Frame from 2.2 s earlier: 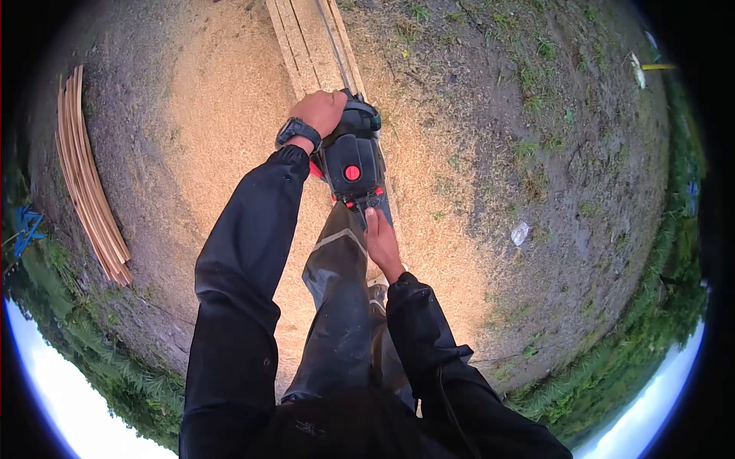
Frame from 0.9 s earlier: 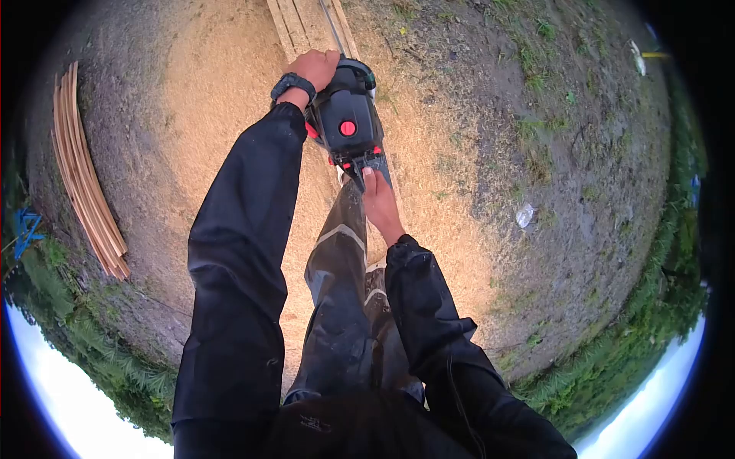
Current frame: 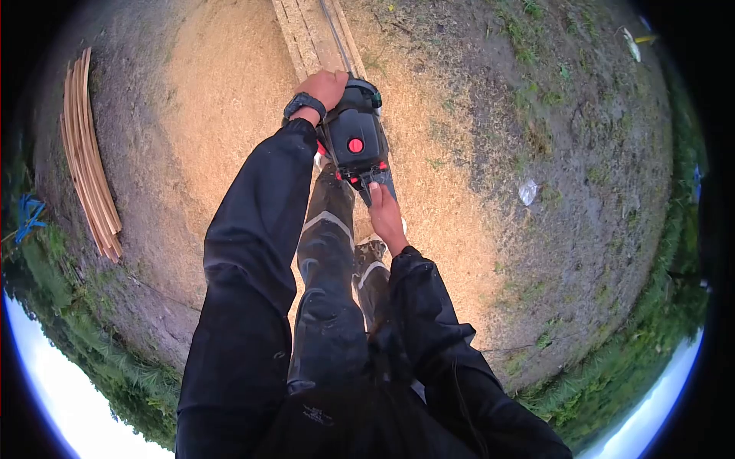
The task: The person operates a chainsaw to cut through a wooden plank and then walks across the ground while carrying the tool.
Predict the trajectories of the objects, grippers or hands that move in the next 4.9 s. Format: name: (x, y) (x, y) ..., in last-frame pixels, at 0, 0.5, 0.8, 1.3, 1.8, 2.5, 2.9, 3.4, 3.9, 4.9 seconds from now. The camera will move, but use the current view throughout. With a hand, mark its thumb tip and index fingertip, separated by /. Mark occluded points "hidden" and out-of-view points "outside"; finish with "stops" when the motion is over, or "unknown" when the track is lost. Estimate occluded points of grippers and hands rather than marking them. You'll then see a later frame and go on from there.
black and red chainsaw: (354, 130) (363, 170) (369, 197) (382, 241) (393, 272) (404, 313) (403, 312) (408, 326) (416, 349) (418, 359)
left hand: (340, 70)/(332, 80) (355, 112)/(345, 121) (358, 141)/(351, 146) (375, 193)/(366, 194) (392, 239)/(382, 233) (404, 288)/(393, 282) (400, 282)/(390, 279) (404, 298)/(396, 296) (416, 329)/(406, 324) (416, 338)/(408, 333)
right hand: (375, 181)/(373, 187) (383, 219)/(380, 222) (389, 243)/(385, 244) (398, 282)/(394, 281) (405, 305)/(400, 303) (413, 338)/(409, 334) (413, 338)/(409, 335) (418, 352)/(414, 348) (424, 369)/(420, 364) (427, 382)/(423, 377)

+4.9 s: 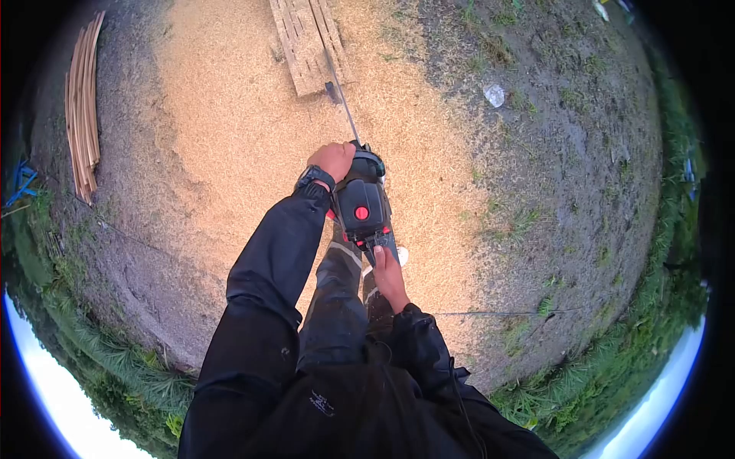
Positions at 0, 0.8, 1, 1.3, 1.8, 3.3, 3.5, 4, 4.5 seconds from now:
black and red chainsaw: (361, 197) (363, 212) (356, 193) (340, 162) (230, 88) (142, 141) (136, 148) (135, 185) (147, 225)
left hand: (349, 145)/(342, 152) (349, 148)/(344, 164) (343, 128)/(340, 144) (324, 97)/(322, 110) (196, 90)/(193, 92) (122, 180)/(135, 186) (118, 191)/(131, 195) (121, 230)/(136, 231) (139, 261)/(151, 263)
right hand: (380, 245)/(377, 251) (383, 265)/(380, 270) (377, 253)/(375, 263) (364, 234)/(366, 255) (328, 44)/(366, 82) (159, 70)/(222, 65) (156, 69)/(216, 62) (149, 102)/(203, 86) (150, 149)/(200, 129)

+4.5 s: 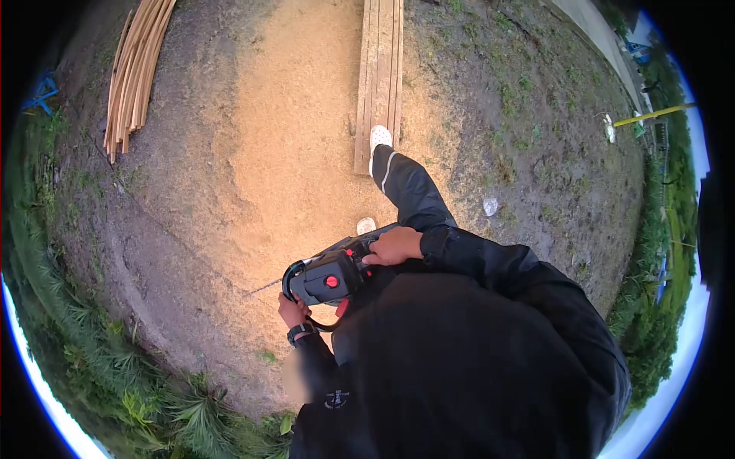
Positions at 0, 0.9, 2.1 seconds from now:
black and red chainsaw: (322, 280) (336, 247) (434, 353)
left hand: (278, 289)/(296, 295) (289, 237)/(303, 250) (472, 332)/(453, 329)
right hand: (367, 259)/(384, 253) (385, 251)/(399, 251) (407, 382)/(399, 379)

